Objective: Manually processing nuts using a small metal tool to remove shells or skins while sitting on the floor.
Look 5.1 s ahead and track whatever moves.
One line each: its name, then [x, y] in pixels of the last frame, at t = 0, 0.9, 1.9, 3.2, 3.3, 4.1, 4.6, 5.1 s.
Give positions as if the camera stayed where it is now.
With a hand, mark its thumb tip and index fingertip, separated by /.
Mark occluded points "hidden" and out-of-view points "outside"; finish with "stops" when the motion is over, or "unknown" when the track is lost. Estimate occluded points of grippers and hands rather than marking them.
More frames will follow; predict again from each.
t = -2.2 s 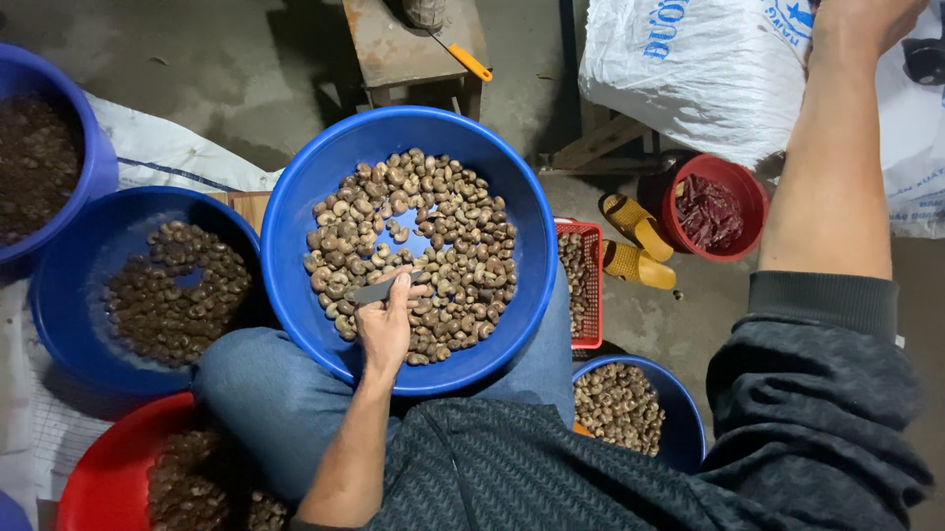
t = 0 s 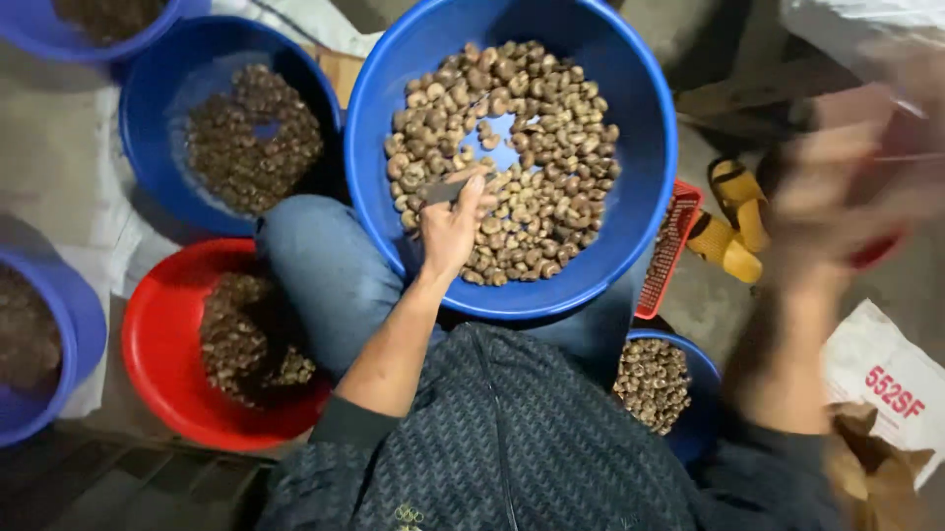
small flat metal blade: [447, 190] [454, 186] [459, 193] [477, 198] [475, 198] [473, 202] [472, 198] [481, 207]
brown cashew nut: hidden hidden [511, 185] [523, 196] [520, 195] [520, 196] [520, 191] [527, 197]
left hand: [475, 183]/[480, 174] [484, 178]/[489, 172] [497, 180]/[500, 171] [514, 193]/[526, 181] [517, 192]/[528, 183] [513, 193]/[525, 181] [506, 190]/[517, 177] [523, 198]/[531, 185]
right hand: [820, 105]/[841, 50] [529, 163]/[536, 153] [528, 180]/[519, 173] [538, 198]/[529, 196] [536, 198]/[528, 196] [534, 197]/[527, 192] [535, 197]/[528, 188] [520, 204]/[530, 176]

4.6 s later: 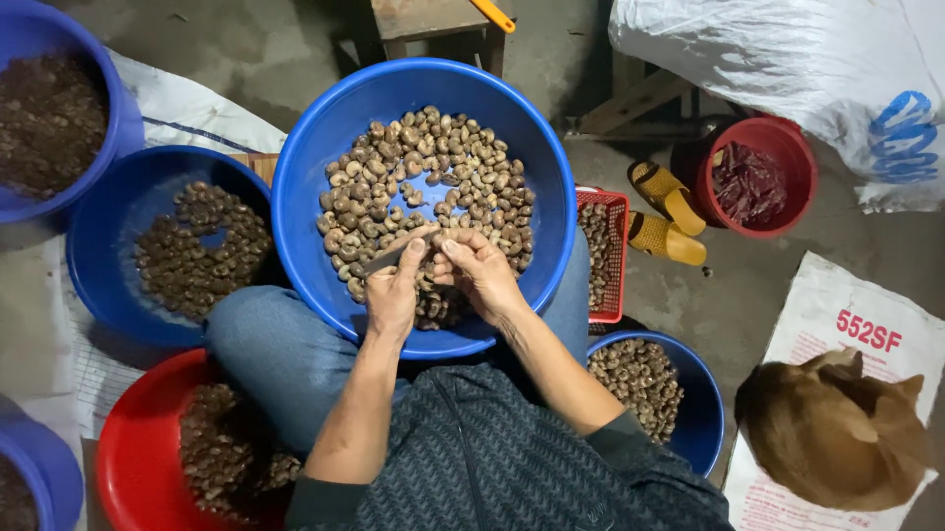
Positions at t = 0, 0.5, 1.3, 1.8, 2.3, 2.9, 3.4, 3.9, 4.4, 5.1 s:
small flat metal blade: [388, 260] [397, 265] [399, 263] [398, 264] [400, 258] [369, 264] [368, 257] [376, 261] [394, 259] [392, 260]
left hand: [417, 244]/[424, 231] [432, 248]/[436, 235] [432, 248]/[436, 236] [429, 247]/[435, 236] [431, 243]/[437, 231] [396, 245]/[404, 235] [394, 235]/[402, 228] [399, 244]/[406, 232] [421, 246]/[428, 239] [422, 248]/[430, 239]
right hand: [448, 243]/[443, 237] [438, 253]/[441, 227] [453, 245]/[446, 222] [450, 246]/[446, 222] [448, 246]/[446, 221] [629, 339]/[641, 341] [555, 234]/[553, 213] [452, 268]/[446, 262] [442, 258]/[438, 230] [452, 246]/[447, 230]

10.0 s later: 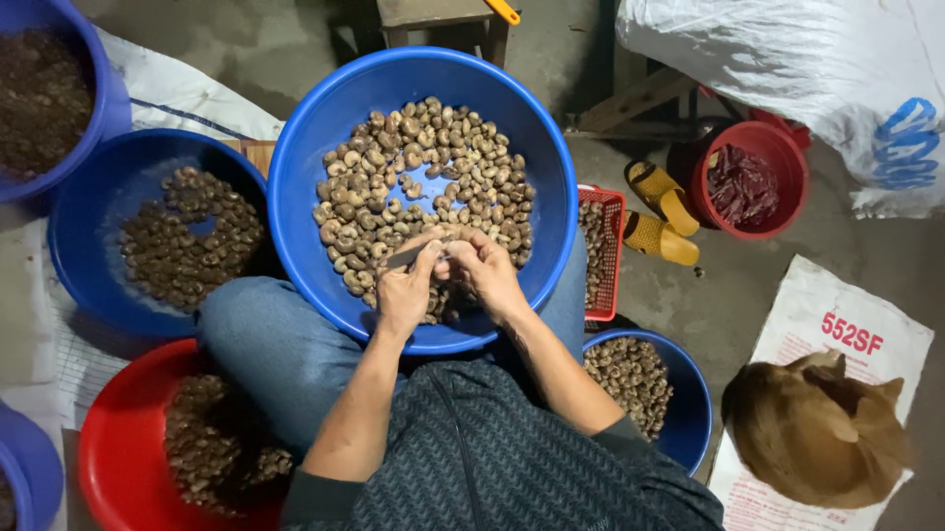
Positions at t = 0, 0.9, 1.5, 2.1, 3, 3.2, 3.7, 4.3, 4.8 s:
small flat metal blade: [406, 257] [398, 256] [403, 257] [398, 257] [384, 253] [383, 253] [383, 256] [409, 260] [404, 259]
left hand: [439, 246]/[442, 235] [436, 245]/[443, 237] [437, 245]/[444, 237] [438, 246]/[444, 239] [406, 236]/[413, 229] [409, 237]/[415, 229] [410, 237]/[417, 228] [441, 249]/[443, 242] [434, 246]/[441, 240]
right hand: [454, 248]/[449, 229] [453, 256]/[450, 232] [455, 253]/[452, 232] [454, 258]/[450, 232] [622, 367]/[637, 363] [633, 333]/[659, 326] [506, 235]/[498, 222] [457, 254]/[458, 233] [460, 257]/[464, 232]

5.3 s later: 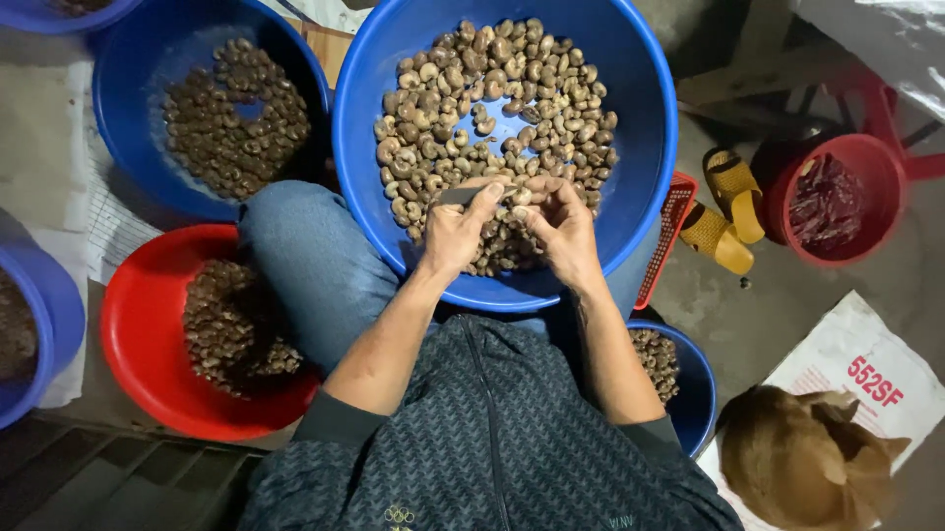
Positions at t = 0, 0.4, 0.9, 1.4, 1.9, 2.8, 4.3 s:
small flat metal blade: [464, 196] [463, 198] [456, 193] [453, 193] [463, 197] [460, 197] [440, 191]
left hand: [501, 190]/[509, 187] [498, 191]/[505, 187] [496, 187]/[501, 180] [494, 186]/[499, 179] [501, 192]/[509, 186] [499, 189]/[511, 178] [477, 175]/[487, 169]
right hand: [521, 211]/[532, 183] [516, 210]/[530, 185] [505, 205]/[524, 188] [509, 205]/[522, 195] [516, 203]/[517, 189] [527, 198]/[526, 186] [653, 311]/[644, 320]

